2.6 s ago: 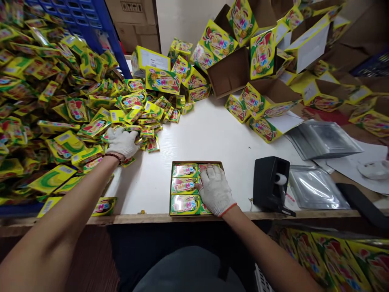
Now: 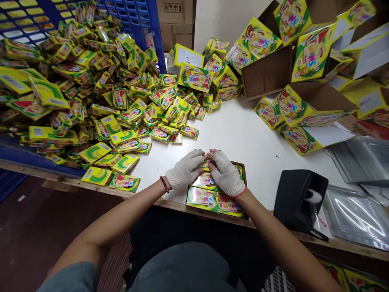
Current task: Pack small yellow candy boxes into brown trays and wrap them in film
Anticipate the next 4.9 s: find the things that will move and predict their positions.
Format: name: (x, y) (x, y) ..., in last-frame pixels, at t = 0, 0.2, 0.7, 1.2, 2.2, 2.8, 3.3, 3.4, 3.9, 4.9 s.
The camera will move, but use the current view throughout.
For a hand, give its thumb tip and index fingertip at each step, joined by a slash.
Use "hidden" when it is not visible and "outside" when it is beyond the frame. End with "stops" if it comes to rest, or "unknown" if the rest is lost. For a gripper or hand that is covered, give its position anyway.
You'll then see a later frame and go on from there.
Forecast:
small yellow candy box: hidden hidden (137, 151) (209, 171) (226, 200) (229, 202) stops
small yellow candy box: hidden hidden hidden (148, 162) (160, 155) (228, 180) stops
small yellow candy box: hidden hidden hidden hidden hidden hidden hidden hidden (165, 130) (229, 164)
left hand: (203, 168)/(211, 158) (203, 177)/(207, 165) (140, 145)/(137, 139) (204, 180)/(203, 168) (164, 160)/(156, 148) (223, 187)/(227, 180) (217, 181)/(221, 168) (218, 182)/(220, 168) (169, 127)/(168, 129) (218, 169)/(222, 155)
right hand: (210, 163)/(206, 156) (204, 173)/(200, 164) (191, 191)/(190, 173) (213, 172)/(209, 161) (225, 187)/(220, 185) (233, 174)/(230, 174) (223, 177)/(219, 174) (223, 177)/(220, 173) (203, 183)/(203, 163) (233, 161)/(225, 159)

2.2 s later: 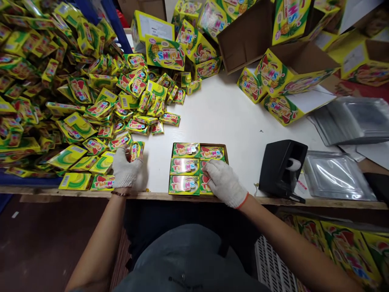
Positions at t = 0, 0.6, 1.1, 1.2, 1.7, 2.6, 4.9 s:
small yellow candy box: (136, 151) (210, 165) stops
small yellow candy box: hidden hidden hidden hidden (139, 123) (209, 148) (213, 149)
left hand: (143, 155)/(133, 144) (205, 173)/(209, 165) (198, 168)/(202, 154) (199, 169)/(201, 154) (144, 119)/(143, 120) (199, 155)/(203, 140) unknown
right hand: (208, 172)/(203, 171) (215, 158)/(212, 159) (206, 162)/(203, 160) (206, 162)/(203, 159) (187, 171)/(185, 151) (214, 145)/(207, 144) (239, 154)/(240, 163)

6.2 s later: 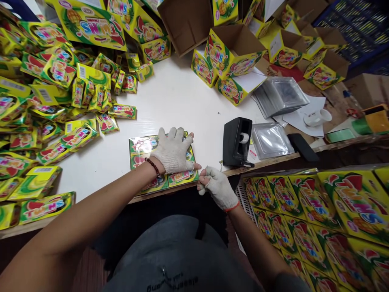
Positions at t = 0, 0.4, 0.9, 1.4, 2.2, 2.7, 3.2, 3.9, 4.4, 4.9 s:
brown cardboard tray: (164, 164) (164, 164) (164, 164) (164, 164) (164, 164) (160, 163) (180, 140) (179, 136) stops
clear plastic film sheet: (164, 163) (163, 158) (162, 159) (163, 158) (163, 160) (159, 162) (181, 140) (179, 136) stops
small yellow candy box: (152, 185) hidden hidden hidden hidden (146, 181) (170, 159) hidden hidden hidden
small yellow candy box: hidden hidden hidden hidden hidden (149, 161) (167, 142) stops
small yellow candy box: (143, 146) (143, 146) (143, 146) (143, 146) (143, 146) (145, 144) (161, 127) stops
small yellow candy box: (182, 176) (182, 176) (182, 176) (182, 176) (182, 176) (175, 175) (200, 146) stops
small yellow candy box: hidden hidden hidden hidden hidden (175, 157) (192, 132) stops
small yellow candy box: hidden hidden hidden hidden hidden (171, 141) (186, 120) stops
left hand: (200, 166)/(192, 136) (199, 166)/(193, 136) (199, 164)/(193, 136) (199, 166)/(192, 137) (190, 151)/(193, 136) (143, 156)/(145, 141) unknown
right hand: (197, 177)/(201, 177) (252, 160)/(250, 164) (253, 167)/(250, 172) (231, 171)/(234, 179) (190, 154)/(191, 153) (183, 182)/(171, 172) (181, 165)/(171, 161) (254, 158)/(250, 154) (253, 168)/(250, 172) (211, 172)/(210, 178)

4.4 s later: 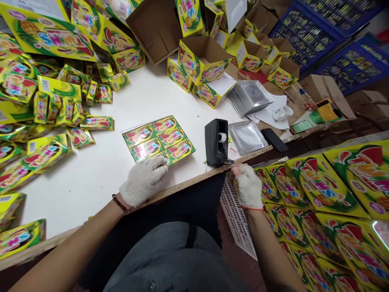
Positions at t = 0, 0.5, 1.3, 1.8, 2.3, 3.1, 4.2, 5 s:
brown cardboard tray: (159, 144) (159, 144) (159, 144) (162, 150) (164, 150) (161, 134) stops
clear plastic film sheet: (159, 144) (159, 144) (160, 144) (163, 150) (165, 150) (163, 151) (162, 135) (161, 134)
small yellow candy box: hidden hidden hidden (185, 160) (183, 156) (183, 136) stops
small yellow candy box: (146, 150) (146, 150) (146, 150) (169, 161) (168, 162) (170, 143) stops
small yellow candy box: (139, 135) (139, 135) (139, 135) (151, 165) (150, 165) (155, 146) stops
small yellow candy box: (179, 151) (179, 151) (179, 151) (175, 132) (175, 134) (168, 117) stops
small yellow candy box: (171, 137) (171, 137) (171, 137) (161, 136) (160, 137) (155, 122) stops
small yellow candy box: (165, 124) (165, 124) (165, 124) (143, 140) (140, 140) (136, 137) stops
left hand: (159, 172)/(165, 172) (160, 172)/(164, 172) (170, 164)/(167, 161) (146, 175)/(149, 168) (151, 183)/(152, 182) (155, 186)/(157, 184) (164, 163)/(168, 163) (173, 158)/(172, 160)
right hand: (233, 166)/(231, 170) (195, 175)/(195, 182) (182, 156)/(188, 161) (176, 143)/(174, 131) (178, 174)/(167, 169) (177, 184)/(165, 182) (206, 173)/(208, 180) (177, 159)/(182, 167)

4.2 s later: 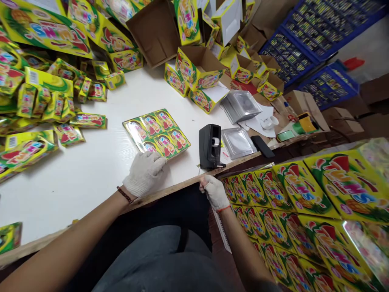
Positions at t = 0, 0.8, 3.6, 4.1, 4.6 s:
brown cardboard tray: (200, 68) (200, 68) (200, 68) (179, 99) (152, 138)
left hand: (158, 165)/(161, 166) (167, 160)/(166, 162) (142, 157)/(145, 154) (131, 153)/(138, 154) unknown
right hand: (199, 176)/(201, 183) (171, 162)/(176, 170) (269, 129)/(268, 114) unknown

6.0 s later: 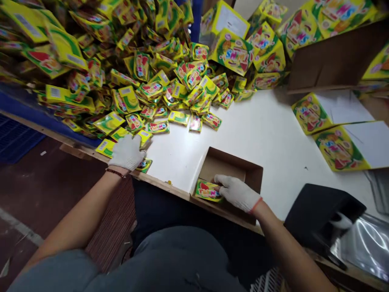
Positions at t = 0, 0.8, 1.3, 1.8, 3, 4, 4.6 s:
small yellow candy box: (142, 165) (220, 175) (208, 175) stops
small yellow candy box: hidden (130, 159) (173, 157) (223, 160) (216, 162) stops
small yellow candy box: (157, 127) (157, 127) (157, 127) (157, 127) (224, 155) (229, 198) (232, 198)
small yellow candy box: (179, 118) (179, 118) (179, 118) (179, 118) (179, 118) (185, 124) (240, 181)
left hand: (147, 148)/(142, 143) (170, 165)/(170, 161) (173, 153)/(176, 145) (209, 144)/(208, 131) (203, 164)/(217, 147) (191, 125)/(193, 117) (222, 133)/(221, 127)
right hand: (219, 188)/(216, 191) (227, 173)/(223, 172) (214, 170)/(209, 169) (232, 163)/(229, 158) (227, 162)/(222, 155) (226, 182)/(221, 179) (251, 181)/(245, 178)

